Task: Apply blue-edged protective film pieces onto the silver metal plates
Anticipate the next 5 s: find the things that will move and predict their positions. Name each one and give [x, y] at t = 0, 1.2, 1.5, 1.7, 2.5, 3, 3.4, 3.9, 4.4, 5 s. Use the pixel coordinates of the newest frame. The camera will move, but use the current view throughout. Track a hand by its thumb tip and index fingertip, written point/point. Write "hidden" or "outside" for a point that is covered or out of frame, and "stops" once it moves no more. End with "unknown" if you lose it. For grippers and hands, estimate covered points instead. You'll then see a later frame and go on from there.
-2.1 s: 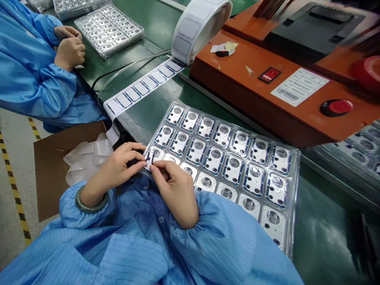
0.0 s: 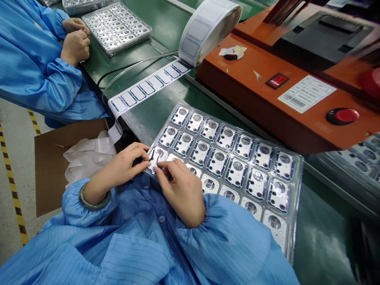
silver metal plate: [158, 158] [231, 167] [234, 150] [240, 150] [237, 151] [231, 151] [230, 153] [225, 157] [215, 163] [212, 165]
blue-edged film piece: [155, 158] [229, 169] [233, 152] [238, 152] [234, 153] [229, 153] [228, 154] [224, 157] [213, 162] [211, 164]
left hand: [149, 163]/[148, 163] [189, 177]/[212, 165] [201, 163]/[213, 153] [220, 172]/[225, 159] [229, 163]/[228, 173] [214, 159]/[218, 164] [219, 160]/[212, 173] [218, 157]/[213, 167] [204, 153]/[207, 155] [199, 152]/[203, 148]
right hand: [159, 168]/[157, 168] [235, 189]/[244, 179] [245, 168]/[249, 155] [243, 168]/[247, 154] [242, 170]/[256, 161] [240, 171]/[250, 159] [239, 173]/[247, 161] [233, 174]/[236, 165] [225, 177]/[223, 165] [223, 178]/[221, 167]

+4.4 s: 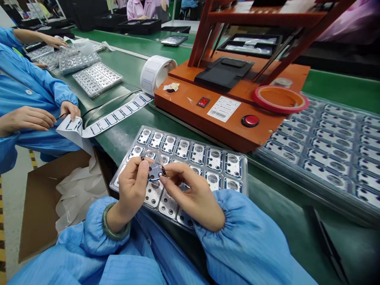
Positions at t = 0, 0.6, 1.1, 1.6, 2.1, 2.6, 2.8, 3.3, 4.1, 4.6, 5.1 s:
silver metal plate: [154, 169] [152, 170] [149, 174] [148, 177] [148, 173] [150, 176] [152, 177] [156, 182] [153, 180] [159, 186] [165, 190]
blue-edged film piece: [154, 169] [152, 170] [149, 174] [149, 177] [149, 173] [151, 176] [153, 177] [156, 182] [154, 180] [159, 186] [165, 190]
left hand: [144, 162]/[151, 164] [140, 162]/[148, 159] [138, 162]/[148, 162] [136, 164]/[146, 168] [137, 164]/[146, 162] [141, 164]/[148, 161] [144, 165]/[151, 165] [148, 167]/[156, 168] [144, 165]/[152, 167] [152, 170]/[159, 172] [159, 175]/[166, 178]
right hand: [163, 179]/[161, 169] [162, 180]/[159, 171] [158, 183]/[156, 176] [156, 186]/[154, 180] [157, 186]/[154, 178] [162, 188]/[156, 181] [159, 192]/[160, 185] [178, 179]/[167, 172] [158, 183]/[163, 191] [163, 179]/[169, 191] [168, 174]/[172, 189]

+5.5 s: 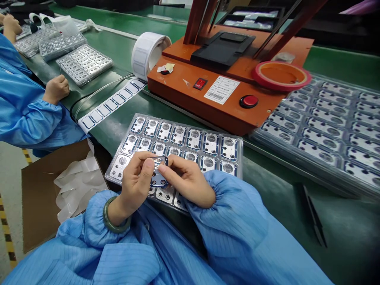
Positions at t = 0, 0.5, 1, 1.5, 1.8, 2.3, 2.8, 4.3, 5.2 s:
silver metal plate: [158, 172] [156, 178] [156, 167] [149, 159] [145, 154] [133, 149] [120, 167] [121, 159] [121, 159]
blue-edged film piece: [158, 172] [156, 178] [156, 167] [149, 159] [145, 154] [133, 149] [120, 167] [121, 159] [121, 159]
blue-edged film piece: hidden hidden hidden hidden hidden [88, 121] [88, 121] [94, 120] [94, 115]
left hand: [150, 159]/[155, 157] [150, 165]/[154, 167] [146, 154]/[146, 158] [138, 150]/[139, 153] [132, 147]/[133, 149] [124, 142]/[123, 136] [121, 157]/[124, 155] [95, 122]/[92, 121] [93, 123]/[91, 122]
right hand: [158, 166]/[169, 177] [156, 172]/[170, 182] [157, 163]/[165, 174] [160, 170]/[164, 172] [159, 172]/[157, 170] [162, 155]/[163, 167] [156, 160]/[160, 172] [155, 163]/[156, 172] [154, 165]/[156, 174]

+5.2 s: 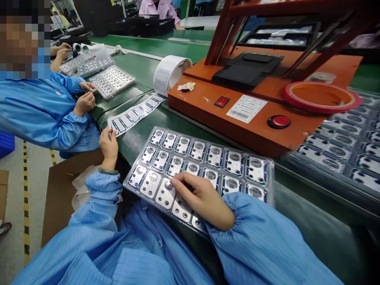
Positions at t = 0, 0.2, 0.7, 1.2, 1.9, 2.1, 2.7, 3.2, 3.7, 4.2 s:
blue-edged film piece: [116, 126] [115, 132] [159, 159] [173, 169] [150, 182] [146, 180] stops
left hand: [114, 133]/[113, 132] [121, 137]/[118, 139] [156, 164]/[155, 158] [164, 174]/[160, 159] [146, 184]/[145, 181] [142, 181]/[142, 182] [144, 184]/[144, 185] stops
right hand: [172, 180]/[173, 189] [172, 179]/[173, 189] [179, 174]/[175, 171] [177, 175]/[177, 179] [159, 190]/[158, 196] [153, 187]/[153, 194] stops

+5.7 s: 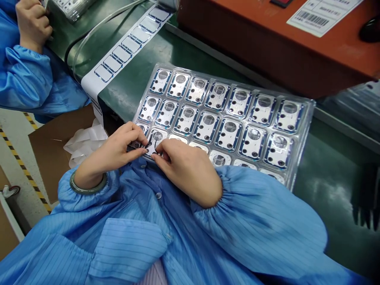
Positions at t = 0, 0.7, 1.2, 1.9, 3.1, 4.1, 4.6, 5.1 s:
silver metal plate: [156, 142] [172, 127] [180, 124] [180, 124] [170, 135] [162, 145] [164, 147] [159, 143]
blue-edged film piece: [154, 142] [174, 130] [182, 127] [181, 126] [173, 136] [165, 146] [165, 147] [161, 144]
left hand: [144, 150]/[147, 146] [156, 143]/[159, 138] [167, 140]/[174, 124] [172, 137]/[173, 128] [164, 132]/[168, 138] [153, 128]/[155, 133] [157, 128]/[158, 136] [151, 124]/[151, 135]
right hand: [155, 154]/[159, 154] [178, 147]/[183, 142] [188, 144]/[193, 139] [185, 145]/[189, 143] [177, 153]/[180, 153] [171, 159]/[171, 159] [175, 157]/[171, 157] [190, 138]/[180, 142]

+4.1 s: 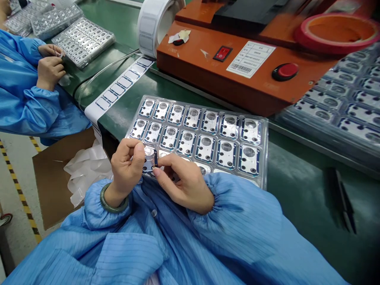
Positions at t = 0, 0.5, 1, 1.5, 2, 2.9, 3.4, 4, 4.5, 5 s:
silver metal plate: [149, 159] [150, 160] [147, 158] [151, 159] [158, 167] [158, 166] [155, 170] [146, 156] [145, 152] [145, 159]
blue-edged film piece: [150, 159] [151, 160] [147, 158] [151, 159] [158, 167] [158, 166] [155, 170] [146, 156] [145, 152] [145, 159]
left hand: [140, 145]/[143, 149] [143, 145]/[145, 151] [138, 142]/[140, 151] [143, 143]/[144, 151] [152, 152]/[152, 159] [152, 150]/[153, 156] [153, 155]/[155, 161] [138, 140]/[142, 141] [138, 139]/[139, 135] [148, 149]/[147, 144]
right hand: [155, 170]/[155, 170] [159, 168]/[156, 169] [168, 152]/[164, 155] [157, 166]/[162, 176] [162, 159]/[170, 173] [159, 160]/[168, 172] [156, 168]/[171, 180] [156, 165]/[159, 175] [159, 167]/[162, 170] [164, 155]/[164, 160]

